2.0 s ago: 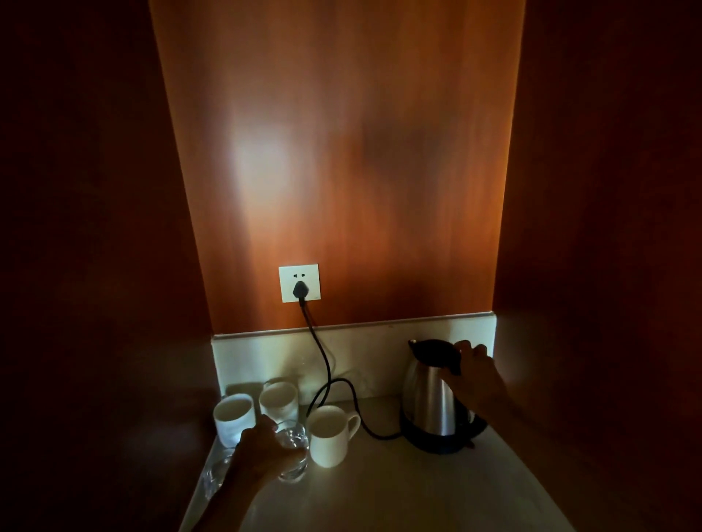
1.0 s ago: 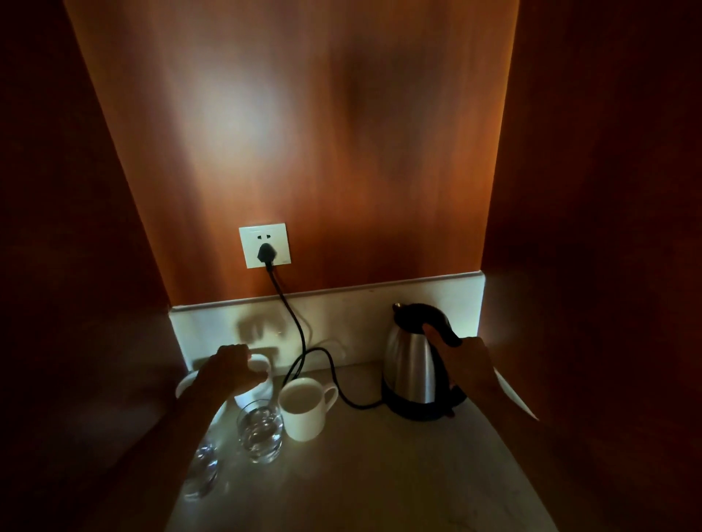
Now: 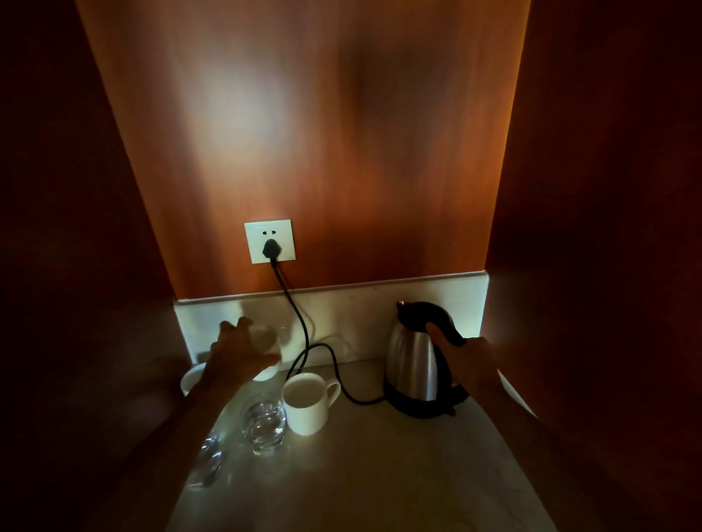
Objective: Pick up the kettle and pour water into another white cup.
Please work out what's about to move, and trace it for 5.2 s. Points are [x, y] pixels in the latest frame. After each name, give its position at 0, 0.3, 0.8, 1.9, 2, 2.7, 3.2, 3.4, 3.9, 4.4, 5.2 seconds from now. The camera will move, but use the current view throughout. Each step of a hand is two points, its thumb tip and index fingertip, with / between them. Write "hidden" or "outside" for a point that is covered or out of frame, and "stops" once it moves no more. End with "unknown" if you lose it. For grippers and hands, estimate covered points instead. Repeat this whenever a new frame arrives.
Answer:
steel electric kettle: [421, 358] [425, 362] [429, 427] outside outside outside outside outside outside outside outside
white ceramic cup: [261, 352] [284, 368] [331, 503] outside outside outside outside outside outside outside outside
left hand: [283, 360]/[249, 325] [305, 376]/[275, 334] [365, 528]/[328, 447] outside/[316, 515] outside/[317, 516] outside/[316, 507] outside/[312, 508] outside/[310, 506] outside/[315, 512] outside/[318, 521] outside/[317, 502]
right hand: [430, 327]/[451, 365] [442, 320]/[456, 370] [472, 351]/[489, 410] [412, 488]/outside [404, 490]/outside [348, 486]/[420, 501] [322, 500]/[390, 497] [310, 509]/[376, 488] [306, 514]/[373, 493] [299, 516]/[362, 494] [381, 456]/[457, 491]

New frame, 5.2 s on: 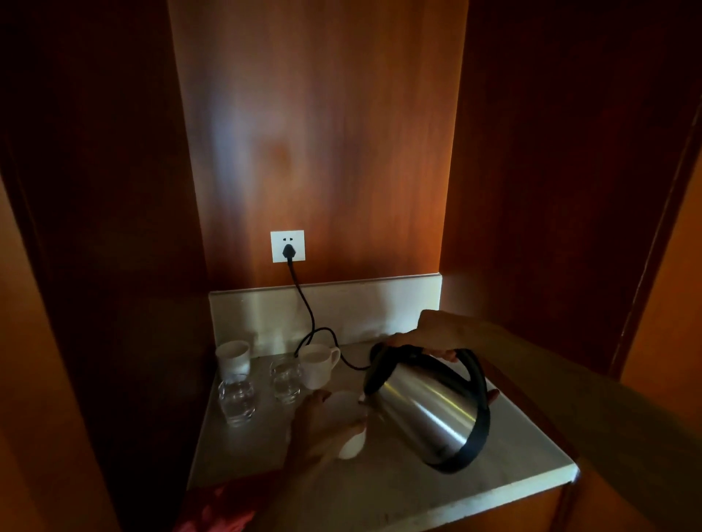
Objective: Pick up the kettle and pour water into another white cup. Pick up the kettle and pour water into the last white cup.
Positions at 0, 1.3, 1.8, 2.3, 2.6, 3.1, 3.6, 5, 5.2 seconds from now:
steel electric kettle: [430, 406] [400, 325] [399, 328] [398, 326] [398, 326] [398, 327] [396, 328] [396, 326] [398, 355]
white ceramic cup: [346, 423] [308, 319] [284, 322] [279, 344] stops
white ceramic cup: [234, 359] [234, 359] [234, 359] [234, 359] [234, 359] [234, 359] [240, 358] [322, 369] [334, 411]
left hand: [373, 421]/[342, 398] [326, 304]/[303, 303] [302, 308]/[282, 315] [282, 359]/[281, 340] [303, 343]/[271, 351] [302, 342]/[271, 346] [260, 363]/[240, 359] [338, 378]/[316, 347] [353, 415]/[325, 382]
right hand: [387, 341]/[427, 352] [416, 300]/[429, 325] [408, 297]/[411, 327] [407, 297]/[411, 328] [408, 299]/[414, 329] [408, 298]/[416, 326] [409, 299]/[414, 327] [417, 280]/[429, 313] [411, 296]/[430, 329]

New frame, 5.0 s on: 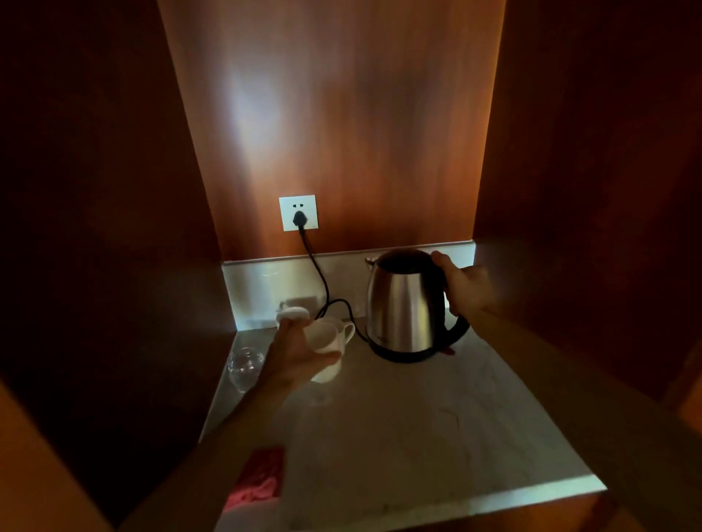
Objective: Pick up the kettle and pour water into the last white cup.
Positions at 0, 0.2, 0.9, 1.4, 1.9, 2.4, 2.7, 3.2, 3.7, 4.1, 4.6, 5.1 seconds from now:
steel electric kettle: [407, 306] [406, 338] [430, 409] [432, 408] [420, 391] [403, 386] [398, 380] [393, 373] [397, 373] [405, 368] [407, 319] [424, 293]
white ceramic cup: [324, 350] [334, 397] [335, 434] [333, 435] [330, 435] [326, 439] [328, 437] [326, 435] [332, 433] [333, 425] [302, 320] [268, 293]
left hand: [340, 361]/[318, 326] [355, 401]/[327, 363] [365, 435]/[333, 391] [362, 438]/[329, 394] [359, 439]/[327, 395] [358, 439]/[328, 397] [357, 437]/[327, 398] [356, 440]/[328, 401] [355, 440]/[328, 398] [357, 428]/[331, 390] [324, 312]/[297, 295] [286, 280]/[265, 290]
right hand: [435, 252]/[448, 291] [424, 272]/[446, 312] [396, 331]/[439, 350] [371, 345]/[414, 352] [338, 359]/[376, 344] [316, 373]/[346, 340] [312, 377]/[341, 340] [304, 382]/[324, 334] [318, 377]/[346, 334] [334, 358]/[375, 333] [400, 254]/[432, 280] [443, 247]/[452, 282]

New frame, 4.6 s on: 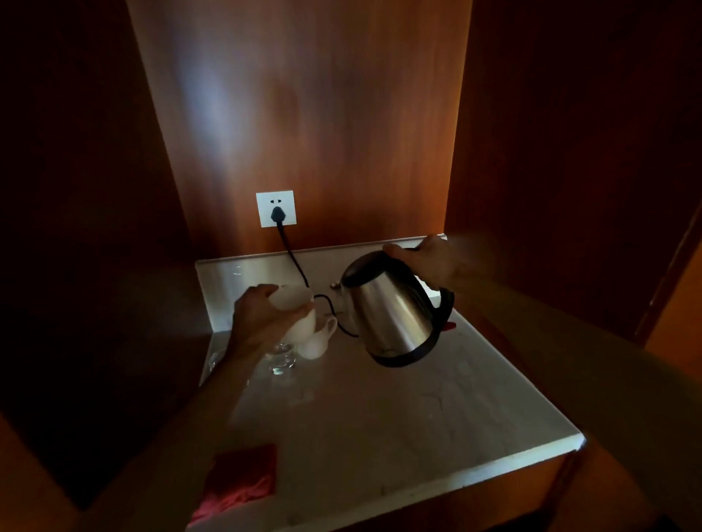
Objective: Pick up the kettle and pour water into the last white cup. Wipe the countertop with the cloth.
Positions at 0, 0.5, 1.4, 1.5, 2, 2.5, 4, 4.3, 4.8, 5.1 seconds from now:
steel electric kettle: [393, 308] [403, 285] [397, 294] [397, 293] [400, 296] [406, 297] stops
white ceramic cup: [293, 314] [252, 290] [236, 333] stops
red cloth: [236, 480] [236, 480] [236, 480] [236, 480] [236, 480] [236, 480] [354, 445] [344, 434] [317, 383] [318, 379]
left hand: [314, 305]/[285, 290] [271, 276]/[249, 287] [251, 317]/[227, 328] [250, 316]/[224, 327] [251, 322]/[236, 336] [243, 330]/[235, 318] [354, 490]/[365, 439] [362, 481]/[356, 458] [320, 413]/[311, 390] [319, 419]/[314, 392]
right hand: [386, 246]/[417, 270] [421, 240]/[430, 272] [414, 255]/[425, 284] [414, 256]/[425, 282] [416, 257]/[422, 291] [367, 301]/[363, 286] [387, 487]/[366, 443] [359, 486]/[359, 457] [324, 400]/[321, 388] [321, 393]/[321, 388]

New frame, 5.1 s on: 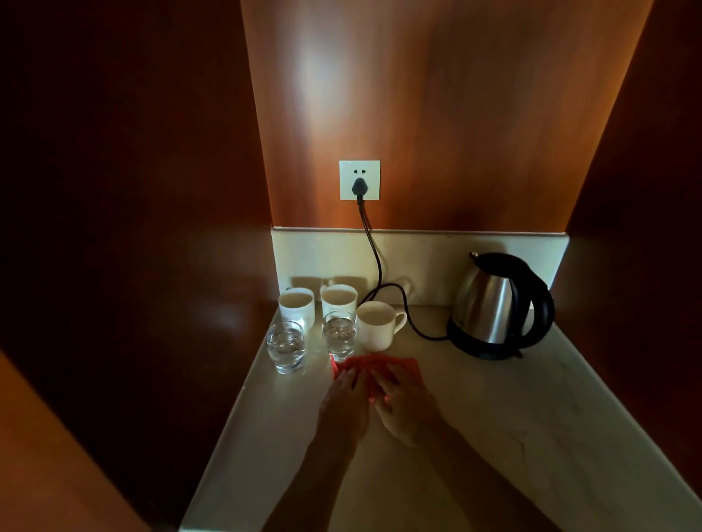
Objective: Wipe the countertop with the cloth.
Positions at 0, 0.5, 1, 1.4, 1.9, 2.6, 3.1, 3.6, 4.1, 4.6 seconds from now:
red cloth: [375, 375] [404, 458] [519, 504] [459, 421] [420, 362] [385, 499] [361, 427] [362, 375] [371, 447] [276, 467]
left hand: [368, 423]/[368, 391] [396, 515]/[400, 488] outside/[518, 494] [464, 479]/[465, 441] [419, 383]/[420, 360] [388, 513]/[400, 480] [360, 440]/[366, 410] [362, 396]/[365, 390] [371, 473]/[372, 438] [256, 480]/[271, 448]
right hand: [375, 396]/[376, 389] [418, 515]/[408, 510] [533, 522]/[511, 488] [471, 453]/[461, 445] [422, 364]/[434, 356] [408, 516]/[410, 526] [367, 437]/[374, 434] [371, 372]/[372, 378] [379, 476]/[384, 464] [278, 494]/[279, 448]

